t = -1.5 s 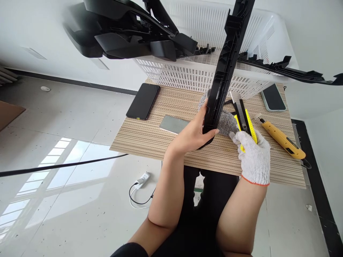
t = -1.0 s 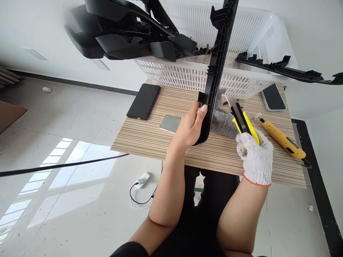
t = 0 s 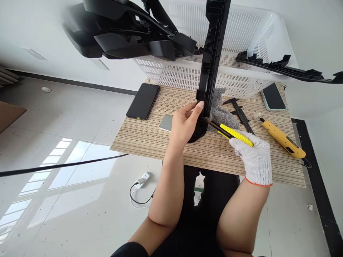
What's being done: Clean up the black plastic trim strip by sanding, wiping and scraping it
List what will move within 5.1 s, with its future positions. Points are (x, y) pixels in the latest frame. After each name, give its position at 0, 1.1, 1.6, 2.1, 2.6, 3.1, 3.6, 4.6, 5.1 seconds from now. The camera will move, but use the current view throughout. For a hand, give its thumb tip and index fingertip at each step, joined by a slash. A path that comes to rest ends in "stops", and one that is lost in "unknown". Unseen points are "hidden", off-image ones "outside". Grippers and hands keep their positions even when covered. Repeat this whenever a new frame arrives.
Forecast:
yellow and black utility knife: (230, 133) (234, 135) (233, 134) (229, 132) (232, 127) (231, 125) (232, 125) (235, 124) (236, 124)

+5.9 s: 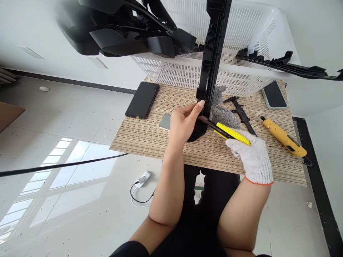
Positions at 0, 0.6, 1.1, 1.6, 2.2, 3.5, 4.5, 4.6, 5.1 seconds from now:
yellow and black utility knife: (226, 131) (232, 125) (233, 125) (230, 126) (225, 130) (228, 128) (229, 127) (224, 132) (223, 133)

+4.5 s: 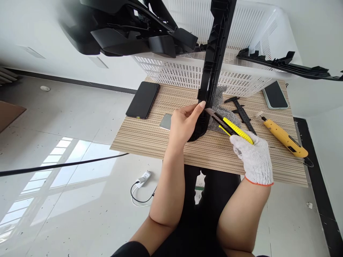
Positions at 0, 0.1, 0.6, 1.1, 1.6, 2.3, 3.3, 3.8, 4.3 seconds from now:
long black plastic trim strip: (212, 66) (212, 66) (212, 66) (212, 66) (212, 66) (212, 66) (211, 66) (210, 68) (215, 76)
yellow and black utility knife: (230, 127) (225, 132) (223, 133) (223, 133) (223, 134) (229, 139) (230, 140) (241, 125) (241, 126)
left hand: (206, 102)/(203, 117) (206, 102)/(203, 117) (206, 102)/(203, 118) (206, 102)/(203, 118) (206, 102)/(204, 117) (205, 101)/(198, 121) (205, 101)/(199, 120) (206, 101)/(203, 112) (212, 108)/(204, 97)
right hand: (227, 137)/(229, 133) (226, 138)/(229, 133) (225, 138)/(228, 134) (225, 138)/(227, 134) (226, 138)/(227, 135) (231, 143)/(233, 139) (233, 143)/(235, 140) (240, 135)/(242, 133) (239, 134)/(241, 133)

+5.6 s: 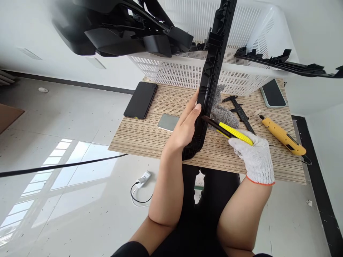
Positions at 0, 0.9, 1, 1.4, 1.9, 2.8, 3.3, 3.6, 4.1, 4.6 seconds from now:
yellow and black utility knife: (228, 131) (230, 127) (226, 129) (232, 125) (233, 124) (225, 128) (227, 127) (228, 126) (226, 130) (227, 126)
right hand: (230, 137)/(233, 132) (229, 135)/(231, 131) (227, 136)/(230, 131) (229, 135)/(231, 129) (229, 134)/(231, 129) (225, 137)/(227, 129) (225, 137)/(227, 129) (225, 137)/(227, 129) (224, 139)/(227, 135) (225, 136)/(227, 131)

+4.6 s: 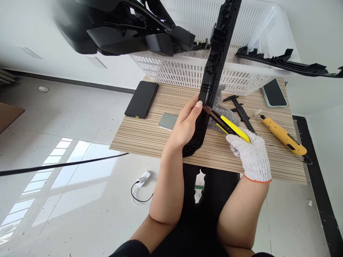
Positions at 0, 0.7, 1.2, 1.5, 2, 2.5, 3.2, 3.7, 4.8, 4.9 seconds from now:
yellow and black utility knife: (228, 126) (227, 123) (228, 128) (228, 130) (230, 127) (231, 127) (228, 133) (227, 132) (226, 133) (230, 128)

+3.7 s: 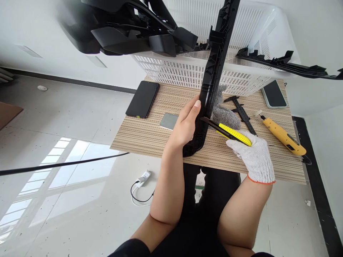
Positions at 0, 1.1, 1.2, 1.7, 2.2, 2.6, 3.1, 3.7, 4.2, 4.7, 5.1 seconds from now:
yellow and black utility knife: (227, 132) (226, 133) (230, 128) (228, 130) (229, 129) (228, 132) (232, 125) (230, 130) stops
right hand: (225, 140)/(230, 133) (226, 141)/(229, 134) (228, 138)/(231, 133) (227, 139)/(230, 134) (227, 138)/(229, 135) (226, 141)/(228, 137) (229, 136)/(233, 125) (226, 139)/(230, 128) (227, 139)/(230, 129) (228, 138)/(232, 129) (226, 139)/(230, 130)

